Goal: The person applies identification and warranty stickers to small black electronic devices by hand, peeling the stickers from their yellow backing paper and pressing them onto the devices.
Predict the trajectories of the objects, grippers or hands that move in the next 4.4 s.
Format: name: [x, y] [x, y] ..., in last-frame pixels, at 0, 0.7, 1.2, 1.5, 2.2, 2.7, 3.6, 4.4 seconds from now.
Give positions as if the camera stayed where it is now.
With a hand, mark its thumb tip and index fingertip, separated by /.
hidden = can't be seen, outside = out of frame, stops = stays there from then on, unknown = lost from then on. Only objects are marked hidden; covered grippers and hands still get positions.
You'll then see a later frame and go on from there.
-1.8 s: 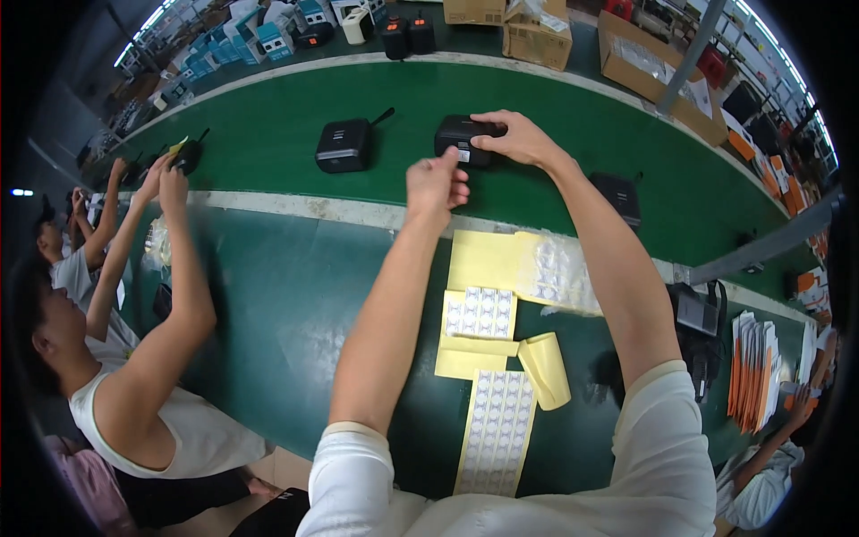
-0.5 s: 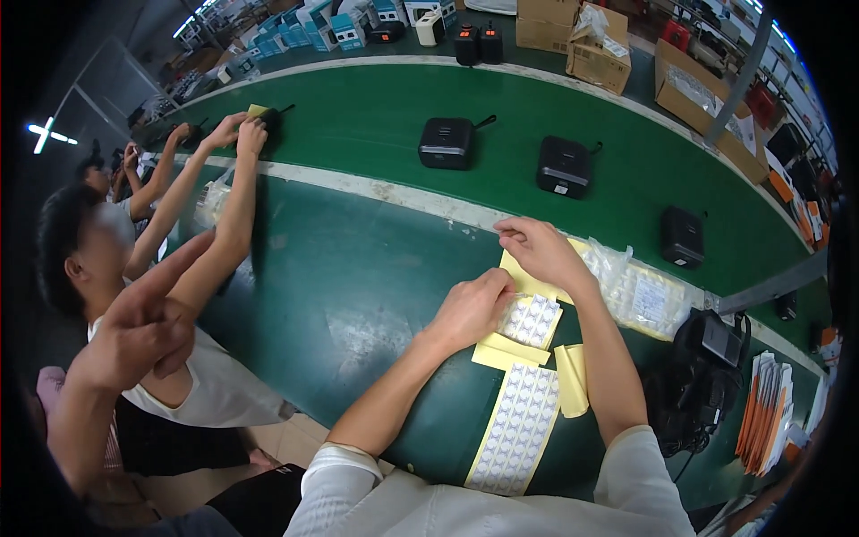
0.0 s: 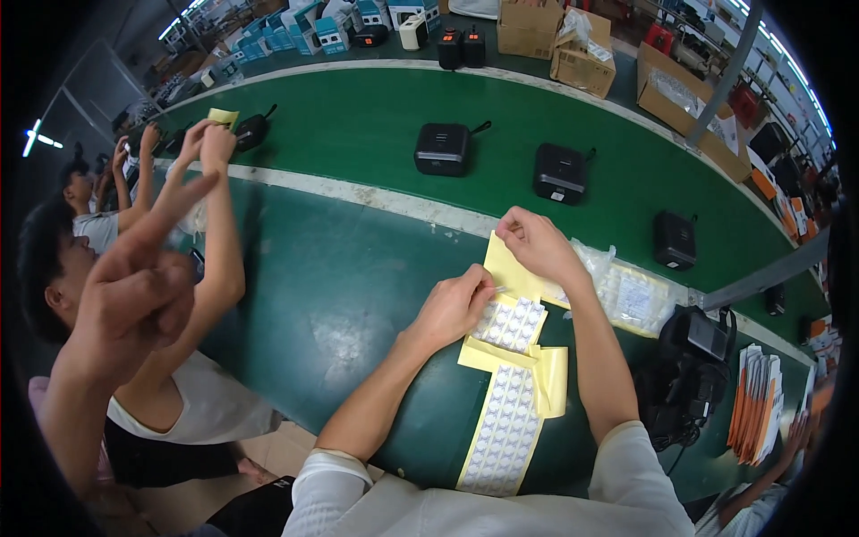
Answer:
black device with strap: [442, 149] [463, 151] [473, 147] [484, 145] [504, 151] [521, 163] [582, 180] [582, 180]
small yellow sticker sheet: [507, 330] [508, 325] [508, 325] [508, 325] [508, 325] [508, 325] [485, 309] [491, 312]
small white sticker: [499, 289] [450, 185] [466, 167] [478, 161] [499, 167] [527, 191] stops
left hand: [490, 289]/[485, 285] [445, 188]/[450, 193] [462, 168]/[466, 172] [473, 161]/[477, 165] [497, 165]/[493, 177] [485, 224]/[486, 225] [465, 292]/[460, 286] [475, 288]/[473, 277]
right hand: [501, 231]/[505, 232] [471, 173]/[474, 127] [479, 149]/[484, 125] [493, 147]/[495, 127] [516, 156]/[516, 133] [528, 178]/[530, 142] [488, 301]/[497, 286] [492, 301]/[506, 292]

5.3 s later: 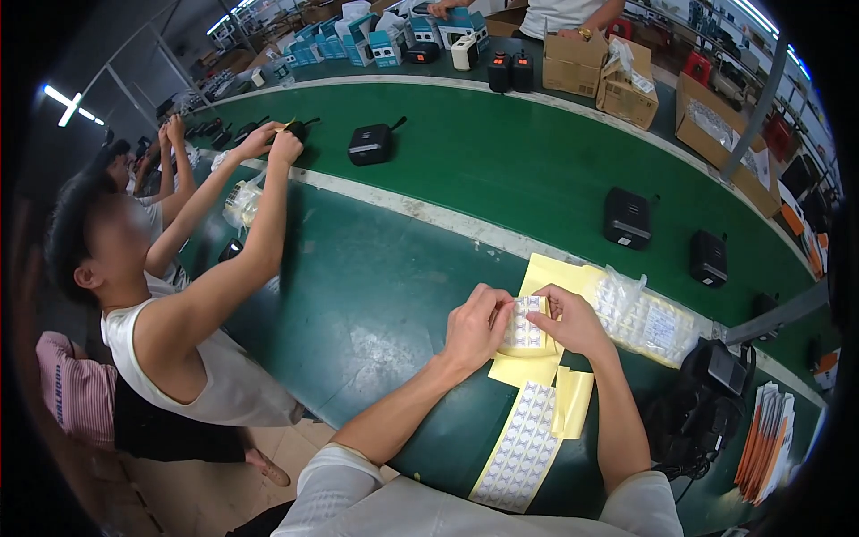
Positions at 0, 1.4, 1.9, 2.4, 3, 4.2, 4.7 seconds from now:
small yellow sticker sheet: [528, 326] [525, 330] [520, 337] [515, 344] [513, 350] [505, 347] [503, 347]
left hand: [510, 305]/[507, 301] [502, 307]/[499, 301] [504, 307]/[505, 281] [504, 304]/[504, 278] [503, 302]/[501, 280] [493, 293]/[491, 291] [497, 294]/[495, 292]
right hand: [527, 314]/[537, 307] [526, 317]/[540, 318] [524, 322]/[534, 316] [523, 324]/[536, 321] [520, 332]/[533, 324] [527, 324]/[526, 318] [533, 316]/[529, 308]

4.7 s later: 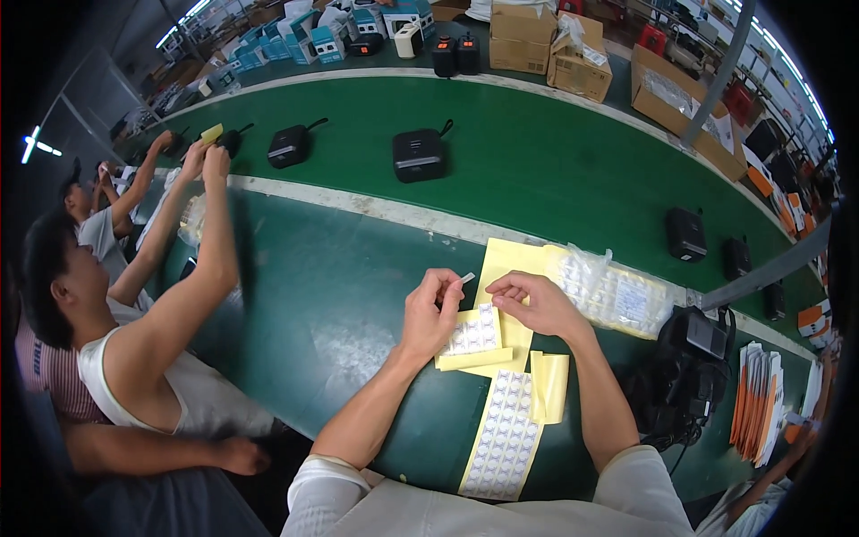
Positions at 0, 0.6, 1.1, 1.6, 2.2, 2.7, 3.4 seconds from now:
black device with strap: [419, 154] [419, 154] [428, 150] [447, 149] [472, 157] [501, 173] [562, 184]
small white sticker: [467, 278] [431, 209] [429, 188] [450, 165] [471, 171] [560, 209] [560, 209]
left hand: [457, 283]/[455, 282] [424, 213]/[430, 218] [424, 190]/[431, 196] [446, 167]/[453, 172] [468, 169]/[472, 181] [473, 290]/[469, 285] [471, 317]/[468, 306]
right hand: [497, 302]/[492, 295] [463, 182]/[468, 134] [451, 173]/[455, 133] [463, 158]/[476, 136] [481, 163]/[490, 142] [497, 179]/[508, 139] [476, 281]/[475, 281]

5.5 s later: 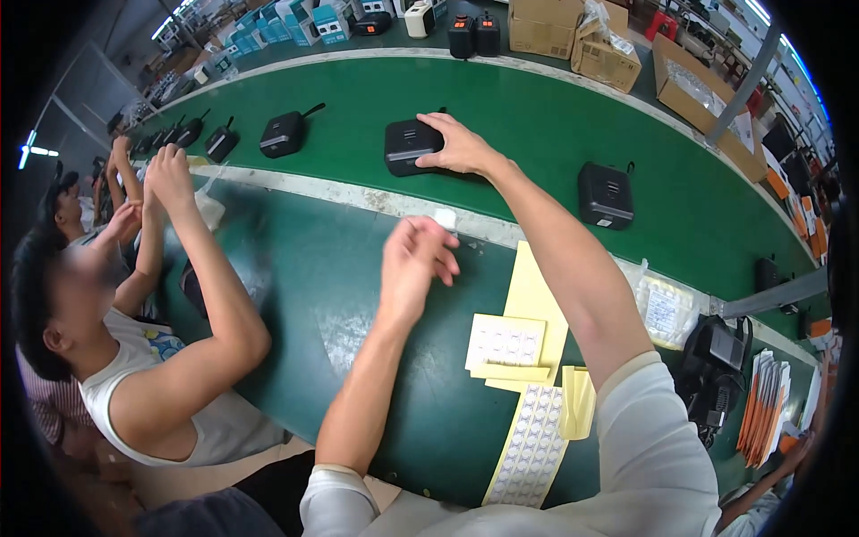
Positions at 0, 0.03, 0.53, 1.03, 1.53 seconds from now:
black device with strap: [412, 146] [411, 148] [425, 148] [441, 149] [457, 151]
small white sticker: [444, 219] [433, 209] [420, 163] [437, 162] [456, 164]
left hand: [441, 230]/[444, 236] [425, 214]/[430, 221] [414, 164]/[420, 169] [433, 160]/[436, 168] [452, 162]/[452, 169]
right hand: [417, 167]/[421, 116] [417, 167]/[420, 117] [429, 149]/[440, 122] [446, 149]/[455, 127] [464, 153]/[470, 127]

